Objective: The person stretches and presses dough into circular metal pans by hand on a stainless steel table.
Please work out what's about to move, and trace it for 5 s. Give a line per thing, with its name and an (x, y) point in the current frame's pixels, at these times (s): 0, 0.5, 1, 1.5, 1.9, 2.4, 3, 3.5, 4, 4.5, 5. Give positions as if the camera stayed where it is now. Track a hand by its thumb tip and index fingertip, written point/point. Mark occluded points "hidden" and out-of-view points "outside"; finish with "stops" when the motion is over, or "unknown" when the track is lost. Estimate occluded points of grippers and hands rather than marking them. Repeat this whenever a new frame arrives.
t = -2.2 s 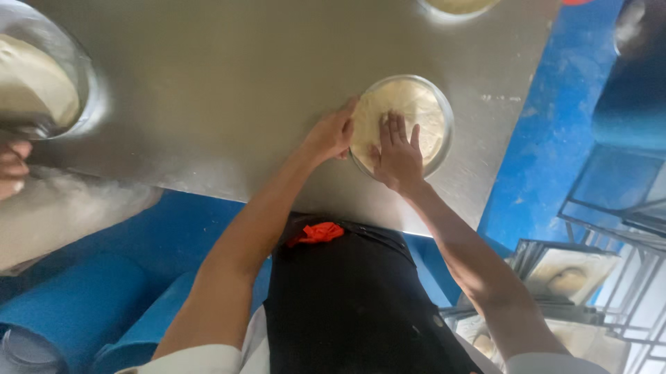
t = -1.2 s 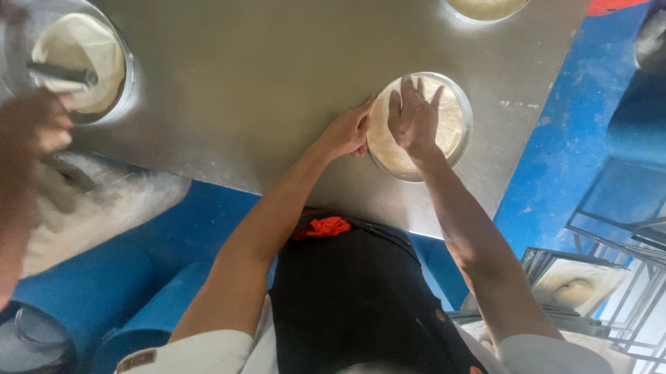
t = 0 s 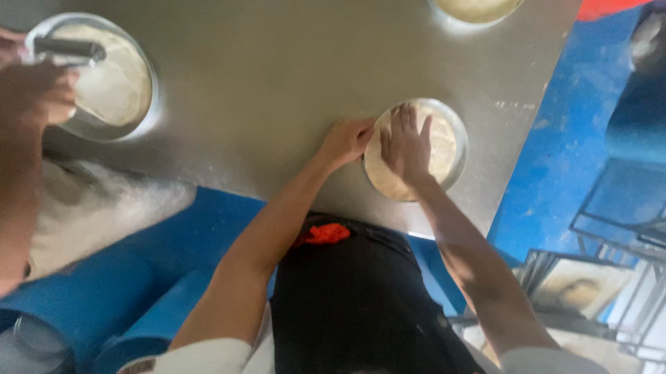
round metal pan with dough: (415, 150) (416, 141) (416, 135) (412, 139) (415, 134) (419, 131) (417, 144) (420, 141) (413, 136) (411, 147) (416, 148)
left hand: (369, 129)/(374, 123) (370, 121)/(374, 121) (368, 125)/(374, 115) (364, 124)/(373, 111) (367, 123)/(379, 107) (369, 123)/(374, 105) (370, 126)/(372, 113) (371, 124)/(374, 132) (368, 121)/(377, 116) stops
right hand: (387, 126)/(396, 105) (364, 153)/(371, 128) (379, 127)/(387, 108) (384, 119)/(400, 98) (378, 123)/(387, 102) (382, 118)/(387, 97) (378, 161)/(379, 139) (371, 145)/(378, 119) (375, 132)/(381, 111) (378, 151)/(391, 123) (365, 141)/(373, 120)

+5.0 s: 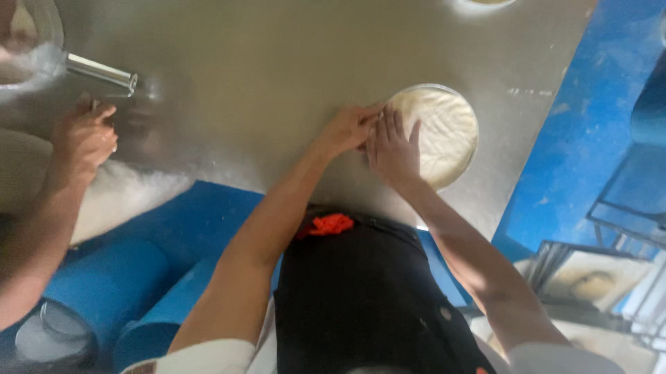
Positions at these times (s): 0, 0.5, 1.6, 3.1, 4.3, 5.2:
round metal pan with dough: (425, 137) (429, 125) (421, 132) (400, 127) hidden hidden
round metal pan with dough: (82, 64) (82, 64) (82, 64) (82, 64) (420, 148) (412, 171)
left hand: (373, 116)/(382, 102) (375, 115)/(377, 105) (372, 116)/(378, 105) (319, 51)/(303, 30) (374, 132)/(376, 111) (370, 128)/(383, 115)
right hand: (371, 130)/(380, 108) (372, 139)/(382, 111) (390, 112)/(401, 85) (452, 134)/(452, 139) (376, 171)/(383, 143) (391, 121)/(403, 103)

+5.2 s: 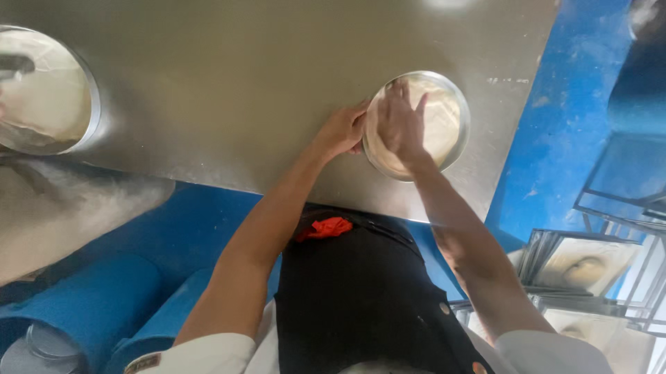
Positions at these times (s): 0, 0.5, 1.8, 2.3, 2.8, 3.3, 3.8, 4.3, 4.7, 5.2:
round metal pan with dough: (416, 126) (422, 115) (412, 119) (413, 119) (416, 124) (419, 119) (422, 111) (416, 124) (422, 110) (417, 119)
left hand: (364, 115)/(376, 102) (370, 120)/(375, 103) (363, 101)/(367, 103) (361, 108)/(365, 107) (368, 103)/(372, 97) (369, 99)/(371, 108) (372, 107)/(375, 94) (365, 107)/(375, 94) stops
right hand: (384, 108)/(395, 89) (398, 108)/(408, 83) (360, 123)/(365, 99) (380, 97)/(394, 78) (376, 146)/(384, 117) (368, 117)/(378, 89) (366, 131)/(379, 101) (372, 113)/(389, 87) (368, 125)/(376, 91) (380, 103)/(386, 84)

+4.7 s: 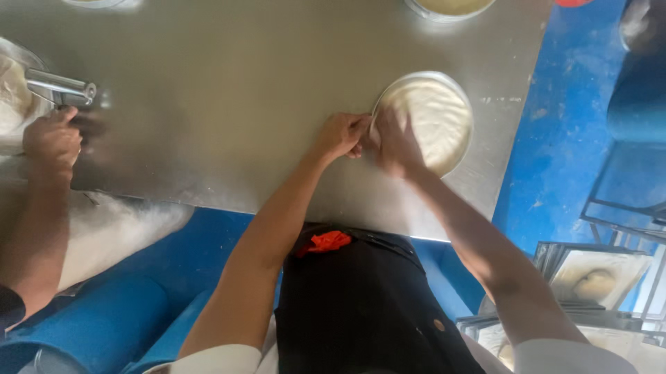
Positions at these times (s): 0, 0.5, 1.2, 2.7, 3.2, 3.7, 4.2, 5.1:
round metal pan with dough: (420, 126) (416, 134) (414, 140) (416, 130) (396, 109) hidden hidden hidden
round metal pan with dough: hidden hidden hidden hidden outside (232, 36) (412, 148) (408, 141)
left hand: (368, 120)/(371, 118) (366, 120)/(371, 120) (365, 123)/(371, 113) (365, 120)/(372, 122) (103, 11)/(83, 37) (210, 86)/(209, 82) (370, 129)/(372, 116) (362, 125)/(365, 129)
right hand: (369, 140)/(376, 108) (380, 119)/(385, 102) (367, 158)/(368, 135) (394, 104)/(411, 81) (377, 163)/(374, 134) (374, 156)/(380, 131) (362, 166)/(371, 141) (361, 154)/(364, 132)

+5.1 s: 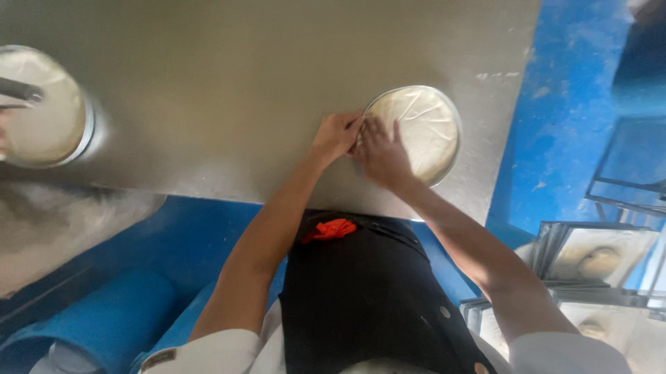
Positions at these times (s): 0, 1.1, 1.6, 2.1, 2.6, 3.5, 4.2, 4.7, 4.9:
round metal pan with dough: (409, 138) (409, 121) (411, 124) (422, 112) (404, 129) (405, 127) (408, 134) stops
left hand: (361, 124)/(364, 127) (358, 109)/(363, 114) (361, 115)/(367, 122) (363, 117)/(364, 127) (356, 115)/(361, 123) (355, 117)/(359, 114) (357, 121)/(359, 132) (356, 123)/(359, 109) (357, 122)/(364, 108)
right hand: (361, 154)/(363, 130) (359, 140)/(361, 115) (372, 112)/(381, 90) (380, 100)/(389, 79) (354, 129)/(360, 105) (359, 146)/(360, 123) (362, 134)/(367, 115) (370, 164)/(378, 135) (377, 143)/(387, 121)

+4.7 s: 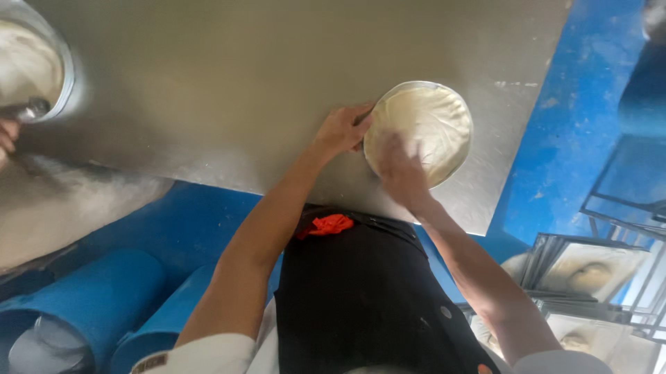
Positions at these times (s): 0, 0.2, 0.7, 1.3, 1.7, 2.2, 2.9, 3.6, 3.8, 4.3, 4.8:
round metal pan with dough: (418, 135) (418, 131) (420, 135) (421, 121) (418, 136) (418, 132) (407, 124) (392, 137) (389, 135) (387, 143) (396, 126)
round metal pan with dough: (19, 60) (19, 60) (19, 60) (19, 60) (19, 60) (19, 60) (19, 60) (19, 60) (19, 60) (19, 60) outside
left hand: (370, 116)/(373, 101) (372, 115)/(379, 101) (371, 116)/(379, 105) (372, 113)/(378, 115) (372, 115)/(383, 108) (368, 112)/(376, 107) (358, 105)/(359, 98) (397, 134)/(394, 95) (402, 143)/(405, 107) (391, 122)/(387, 84) (169, 27)/(177, 38)
right hand: (380, 159)/(391, 130) (389, 139)/(400, 116) (378, 121)/(387, 101) (391, 104)/(400, 77) (381, 148)/(388, 121) (371, 128)/(377, 108) (361, 138)/(364, 111) (446, 144)/(445, 132) (440, 140)/(442, 130) (439, 137)/(441, 132) (448, 132)/(450, 120)

